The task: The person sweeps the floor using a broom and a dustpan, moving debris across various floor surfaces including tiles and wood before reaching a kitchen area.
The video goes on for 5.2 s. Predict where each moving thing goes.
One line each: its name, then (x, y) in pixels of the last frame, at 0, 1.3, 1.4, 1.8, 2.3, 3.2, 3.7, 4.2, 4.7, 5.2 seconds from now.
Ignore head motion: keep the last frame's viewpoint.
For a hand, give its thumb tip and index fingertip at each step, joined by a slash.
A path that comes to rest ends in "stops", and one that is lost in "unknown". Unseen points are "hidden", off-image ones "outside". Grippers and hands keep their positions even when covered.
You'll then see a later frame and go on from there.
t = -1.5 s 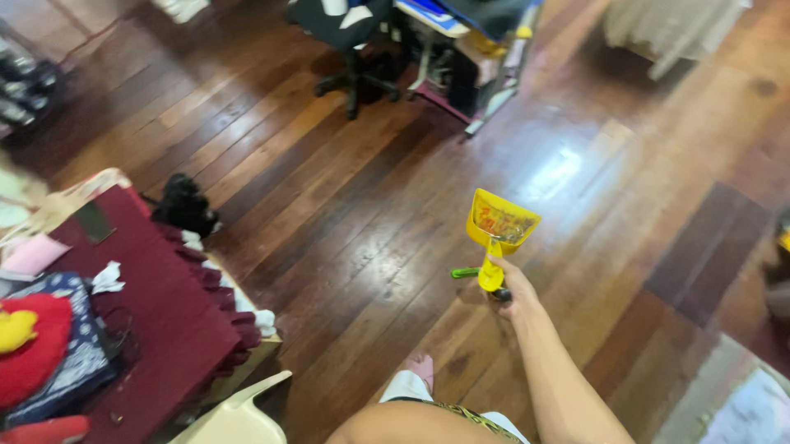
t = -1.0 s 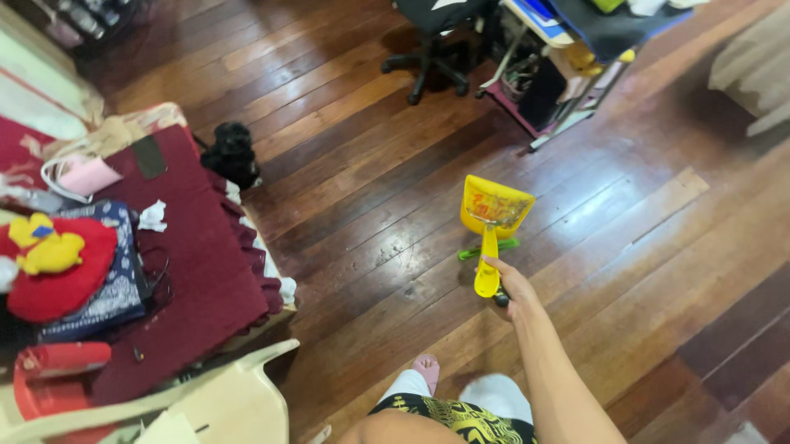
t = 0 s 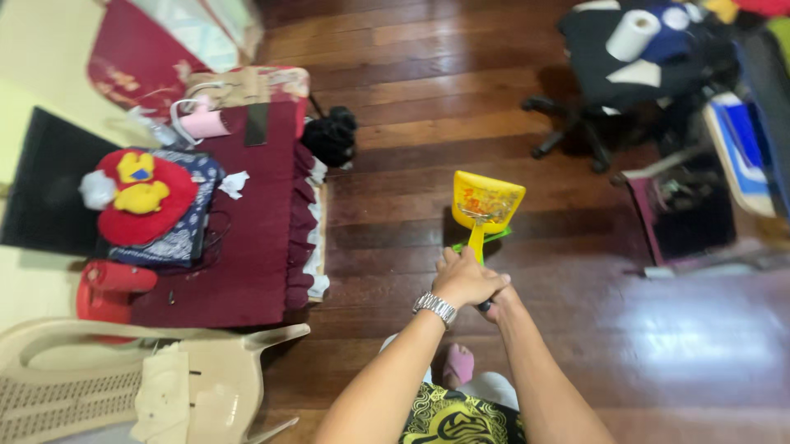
yellow long-handled dustpan: (479, 222) (425, 19) (432, 2) outside outside outside outside outside outside outside
green broom: (490, 247) (493, 54) (501, 27) outside outside outside outside outside outside outside
left hand: (506, 282)/(469, 259) (419, 63)/(416, 69) (423, 47)/(418, 51) outside outside outside outside outside outside outside
right hand: (475, 264)/(461, 260) (487, 92)/(485, 91) (492, 71)/(491, 70) (497, 27)/(500, 29) outside outside outside outside outside outside

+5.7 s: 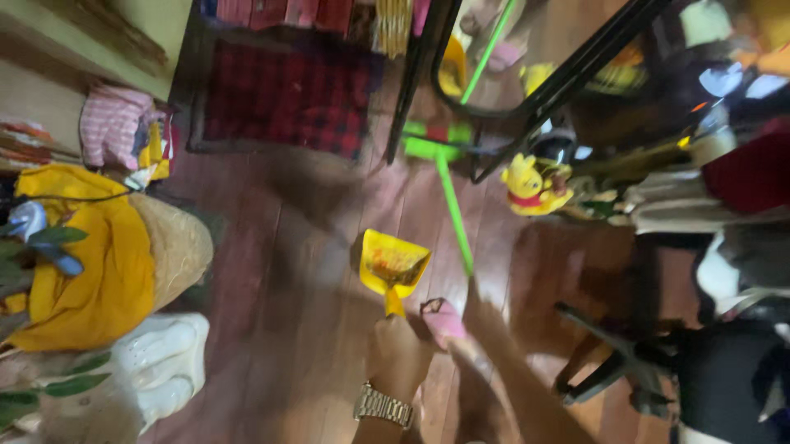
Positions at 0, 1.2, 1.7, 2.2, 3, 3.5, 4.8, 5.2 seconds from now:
yellow long-handled dustpan: (393, 279) (396, 300) (370, 345) (402, 375) (393, 394) (389, 396) outside outside
green broom: (452, 203) (465, 227) (477, 207) (467, 277) (461, 235) (449, 331) (447, 379) (445, 288)
left hand: (427, 326)/(416, 333) (435, 378)/(430, 376) (390, 406)/(388, 401) (424, 418)/(420, 413) (415, 412)/(416, 410) (415, 408)/(419, 408) outside outside
right hand: (455, 309)/(476, 279) (502, 310)/(502, 305) (544, 281)/(539, 265) (545, 310)/(550, 311) (549, 225)/(540, 221) (524, 329)/(529, 325) (524, 356)/(518, 351) (507, 285)/(500, 278)

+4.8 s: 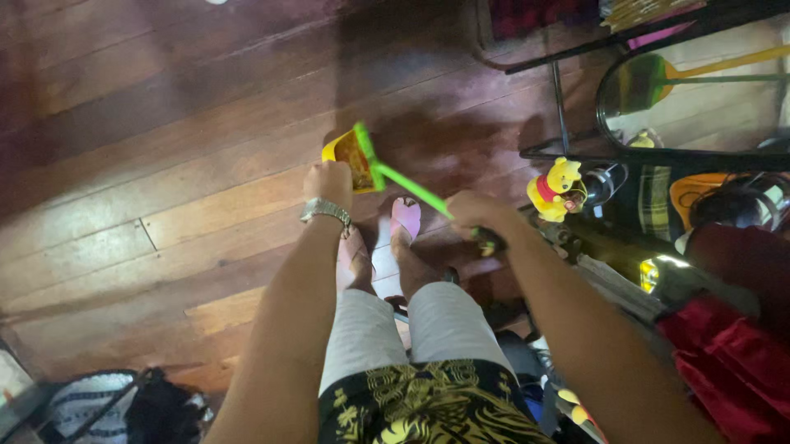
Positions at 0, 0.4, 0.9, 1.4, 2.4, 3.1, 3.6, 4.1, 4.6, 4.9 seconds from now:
yellow long-handled dustpan: (343, 159) (309, 170) (302, 180) (278, 200) (186, 319) (186, 322) (184, 332) (195, 359) (183, 372) (172, 374)
green broom: (410, 186) (470, 151) (434, 156) (377, 193) (321, 285) (292, 297) (476, 262) (413, 299) (268, 361) (299, 347)
left hand: (341, 173)/(340, 177) (294, 188)/(294, 189) (286, 182)/(287, 188) (250, 217)/(252, 214) (150, 352)/(156, 341) (163, 344)/(167, 336) (135, 378)/(142, 362) (154, 414)/(157, 402) (156, 400)/(162, 394) (156, 391)/(161, 389)
right hand: (463, 226)/(462, 222) (501, 192)/(500, 187) (482, 209)/(482, 205) (421, 213)/(425, 223) (351, 312)/(360, 310) (341, 318)/(337, 307) (520, 299)/(519, 288) (441, 332)/(446, 323) (314, 384)/(309, 369) (345, 389)/(345, 366)

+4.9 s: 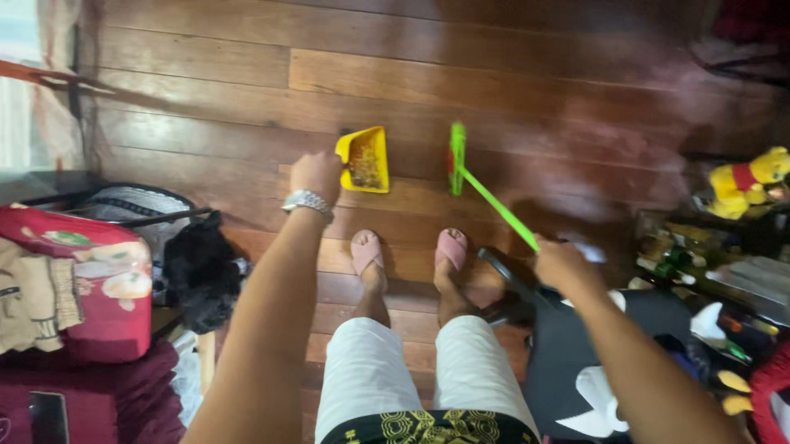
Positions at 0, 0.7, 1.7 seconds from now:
yellow long-handled dustpan: (354, 162) (293, 198) outside
green broom: (489, 199) (429, 188) outside
left hand: (331, 170)/(332, 173) (268, 251)/(267, 251) outside
right hand: (537, 255)/(534, 236) (473, 271)/(474, 258) outside

